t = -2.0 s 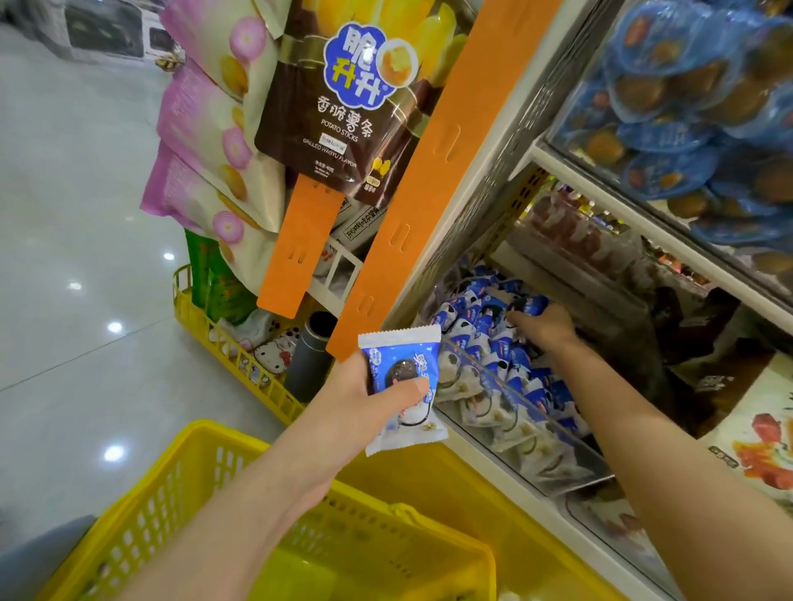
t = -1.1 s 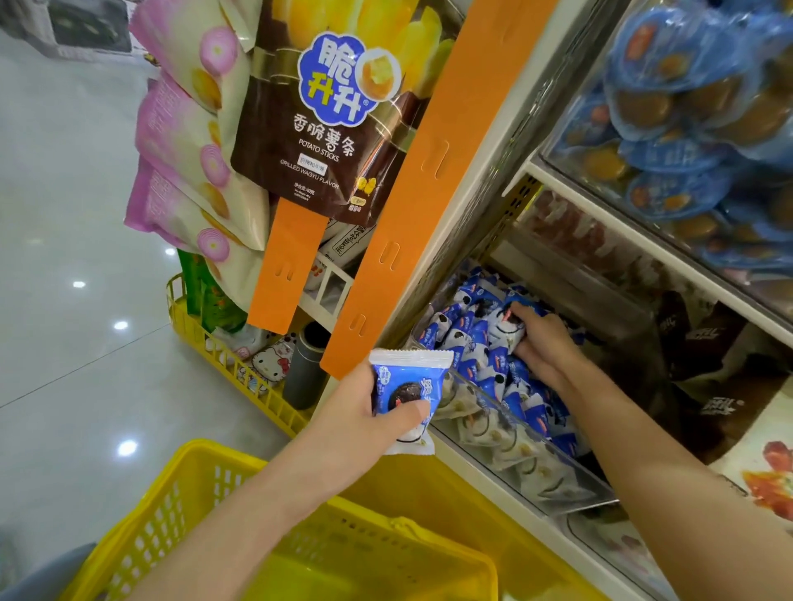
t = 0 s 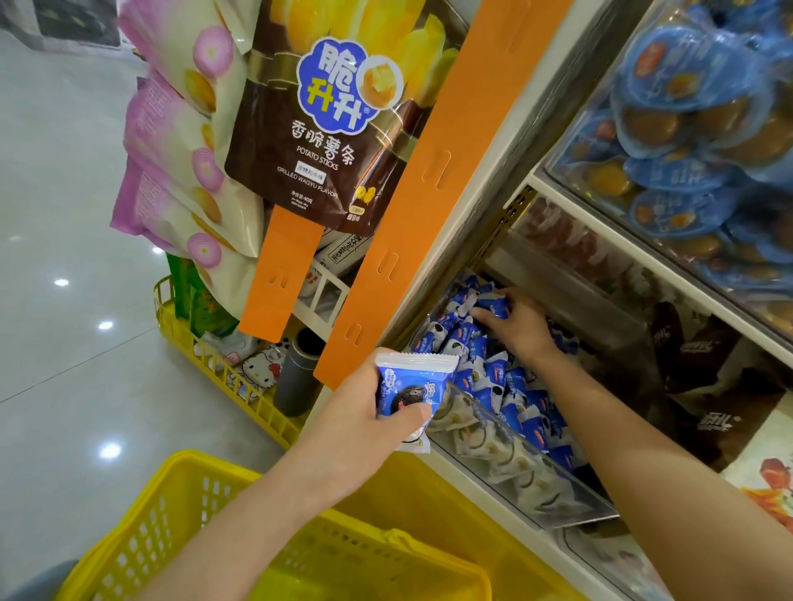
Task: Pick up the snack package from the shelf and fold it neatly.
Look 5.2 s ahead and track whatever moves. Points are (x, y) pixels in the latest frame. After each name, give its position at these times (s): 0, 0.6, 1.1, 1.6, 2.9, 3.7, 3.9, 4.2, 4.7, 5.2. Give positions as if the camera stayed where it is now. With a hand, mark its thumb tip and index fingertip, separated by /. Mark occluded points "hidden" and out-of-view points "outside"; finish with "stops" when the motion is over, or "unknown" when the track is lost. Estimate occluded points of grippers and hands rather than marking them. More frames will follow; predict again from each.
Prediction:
blue and white cookie packet: (410, 400) (408, 402) (407, 406) (411, 406) (432, 355) (412, 417) (392, 464) (356, 531) (386, 481) (358, 528)
left hand: (432, 397)/(430, 353) (429, 399)/(426, 362) (426, 403)/(422, 368) (429, 405)/(426, 369) (443, 352)/(440, 321) (417, 439)/(412, 400) (402, 464)/(405, 440) (360, 461)/(380, 484) (376, 492)/(371, 466) (347, 494)/(362, 507)
right hand: (469, 309)/(491, 294) (479, 299)/(503, 302) (453, 301)/(473, 299) (487, 328)/(503, 309) (492, 313)/(518, 303) (456, 367)/(453, 348) (412, 420)/(417, 452) (371, 484)/(371, 499) (420, 466)/(425, 468) (347, 547)/(373, 462)

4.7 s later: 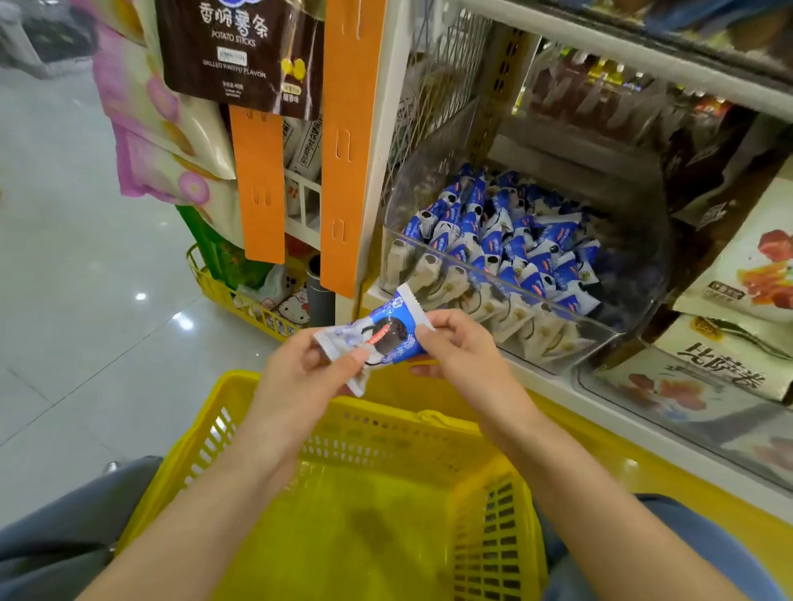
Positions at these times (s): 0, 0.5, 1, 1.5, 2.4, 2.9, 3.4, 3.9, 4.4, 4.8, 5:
blue and white cookie packet: (377, 338) (356, 377) (373, 410) (378, 354) (381, 366) (367, 385) (378, 368) (386, 299) (401, 283) (400, 292) (394, 301)
blue and white cookie packet: hidden hidden hidden hidden hidden hidden hidden hidden hidden (523, 210) (520, 186)
left hand: (366, 346)/(360, 327) (339, 349)/(350, 354) (359, 358)/(358, 383) (340, 344)/(373, 374) (366, 365)/(350, 331) (353, 368)/(367, 361) (375, 333)/(393, 342) (390, 303)/(384, 275) (407, 292)/(398, 265) (408, 298)/(396, 271) (403, 302)/(389, 281)
right hand: (410, 326)/(411, 323) (349, 393)/(367, 329) (362, 360)/(371, 370) (407, 332)/(410, 338) (387, 341)/(392, 346) (362, 368)/(372, 357) (381, 345)/(380, 330) (504, 183)/(497, 180) (516, 214)/(531, 218) (533, 197)/(534, 206) (547, 150)/(546, 158)

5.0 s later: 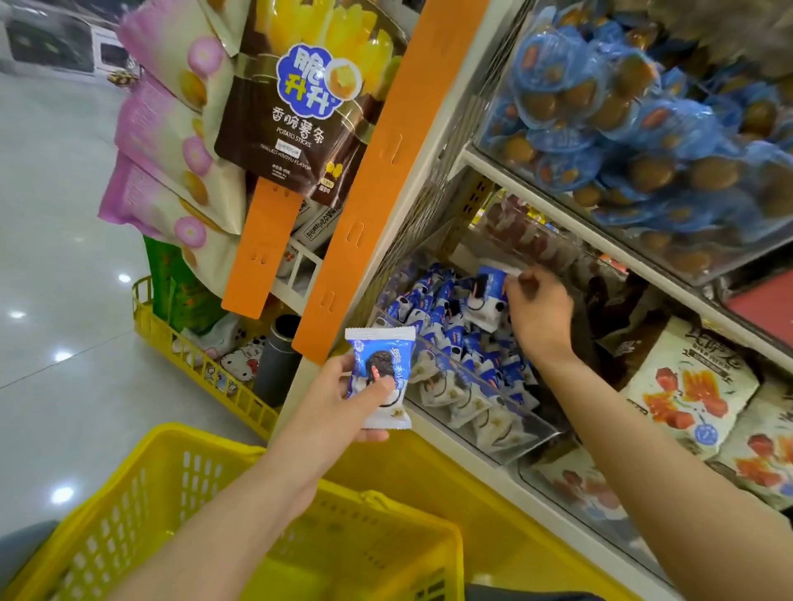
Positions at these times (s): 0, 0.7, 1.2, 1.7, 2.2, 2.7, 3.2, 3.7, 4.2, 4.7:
blue and white cookie packet: (380, 375) (394, 361) (505, 289) (486, 312) (488, 317) (476, 307) hidden hidden hidden hidden
blue and white cookie packet: (488, 295) (365, 408) (361, 391) (370, 385) (372, 387) (375, 395) (376, 395) (376, 390) (359, 383) (358, 427)
left hand: (392, 378)/(376, 356) (412, 394)/(402, 358) (396, 374)/(387, 358) (402, 372)/(391, 342) (399, 369)/(386, 345) (400, 371)/(382, 345) (401, 372)/(381, 351) (400, 372)/(382, 349) (373, 365)/(369, 348) (363, 377)/(364, 389)
right hand: (512, 273)/(510, 279) (402, 350)/(390, 350) (517, 279)/(514, 295) (484, 311)/(493, 325) (476, 314)/(491, 326) (468, 307)/(484, 320) (449, 277)/(453, 278) (437, 283)/(444, 287) (437, 284)/(429, 284) (367, 392)/(369, 392)

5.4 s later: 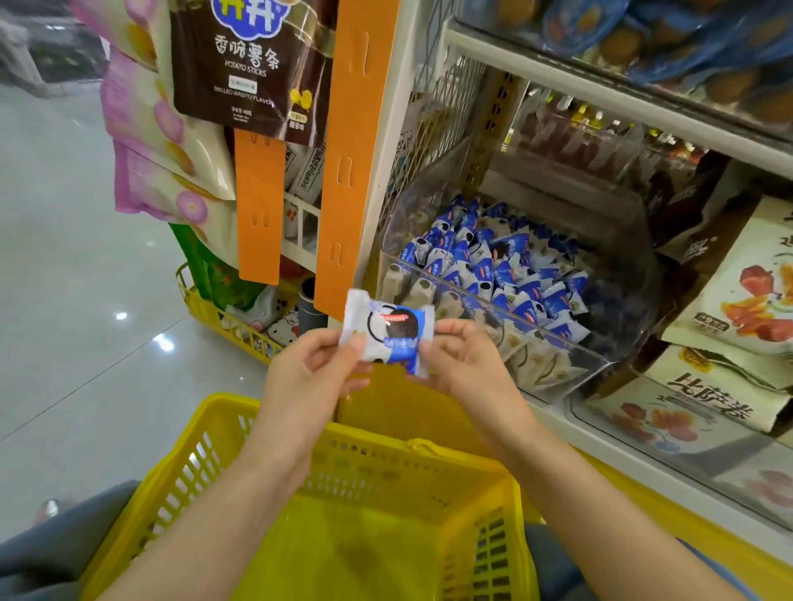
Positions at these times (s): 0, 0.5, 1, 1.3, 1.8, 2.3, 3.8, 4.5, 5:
blue and white cookie packet: (388, 332) (383, 392) (405, 346) (367, 351) (387, 361) (382, 378) (432, 227) (422, 230) (428, 244)
blue and white cookie packet: hidden hidden hidden hidden hidden hidden hidden (542, 241) (415, 274)
left hand: (359, 335)/(363, 330) (374, 345)/(381, 358) (346, 341)/(364, 368) (354, 329)/(387, 342) (375, 361)/(372, 332) (371, 359)/(380, 342) (435, 224)/(436, 205) (433, 228)/(434, 214) (407, 243)/(424, 256)
right hand: (415, 340)/(419, 328) (389, 348)/(386, 354) (416, 328)/(412, 326) (379, 378)/(375, 371) (403, 343)/(391, 351) (380, 359)/(392, 357) (538, 248)/(532, 271) (549, 223)/(547, 233) (439, 246)/(447, 252)

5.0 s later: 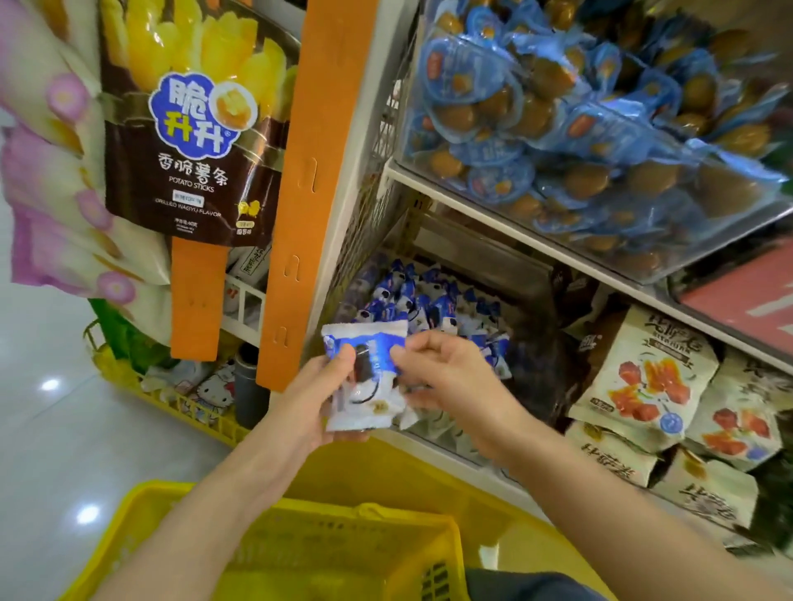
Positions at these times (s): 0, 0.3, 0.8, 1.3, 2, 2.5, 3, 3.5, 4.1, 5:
blue and white cookie packet: (375, 347) (358, 355) (449, 297) (473, 317) (467, 324) hidden hidden hidden hidden hidden
blue and white cookie packet: (364, 377) (323, 399) (324, 387) (322, 377) (343, 383) (340, 383) (347, 429) (311, 525) (341, 487) (295, 523)
left hand: (357, 356)/(370, 351) (368, 379)/(360, 338) (364, 370)/(364, 344) (362, 362)/(361, 337) (379, 369)/(371, 338) (376, 371)/(371, 340) (356, 402)/(358, 383) (302, 443)/(315, 457) (346, 454)/(334, 446) (275, 459)/(276, 476)
right hand: (385, 349)/(393, 357) (373, 341)/(365, 343) (452, 295)/(448, 299) (459, 325)/(469, 335) (457, 322)/(465, 327) (433, 317)/(436, 306) (388, 363)/(379, 351) (315, 452)/(317, 462) (353, 424)/(349, 432) (304, 493)/(309, 472)

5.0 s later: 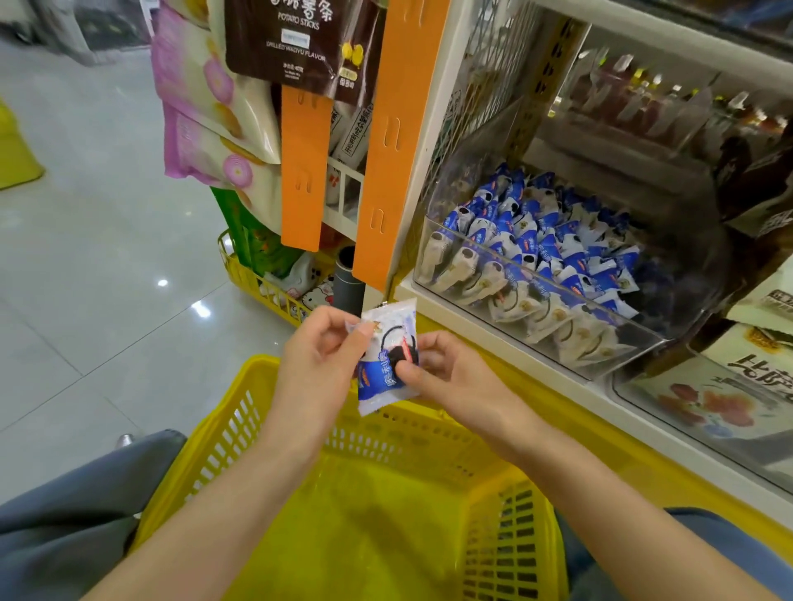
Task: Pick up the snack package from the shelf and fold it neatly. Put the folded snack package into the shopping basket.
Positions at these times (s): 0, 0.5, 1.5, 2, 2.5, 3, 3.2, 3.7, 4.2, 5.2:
blue and white cookie packet: (387, 356) (414, 413) (410, 562) stops
blue and white cookie packet: hidden hidden hidden hidden hidden hidden hidden hidden (559, 182) (402, 353)
left hand: (368, 317)/(369, 330) (411, 372)/(406, 361) (403, 565)/(407, 552) (435, 461)/(436, 426) (443, 408)/(442, 379) (515, 227)/(511, 204) (503, 230)/(501, 231) (495, 232)/(494, 258) (496, 227)/(500, 213) (403, 301)/(413, 320)
right hand: (394, 359)/(399, 345) (421, 374)/(424, 379) (546, 464)/(536, 454) (548, 465)/(540, 455) (553, 413)/(538, 386) (620, 207)/(614, 219) (620, 235)/(610, 253) (581, 248)/(604, 246) (565, 173)/(586, 133) (416, 322)/(417, 325)

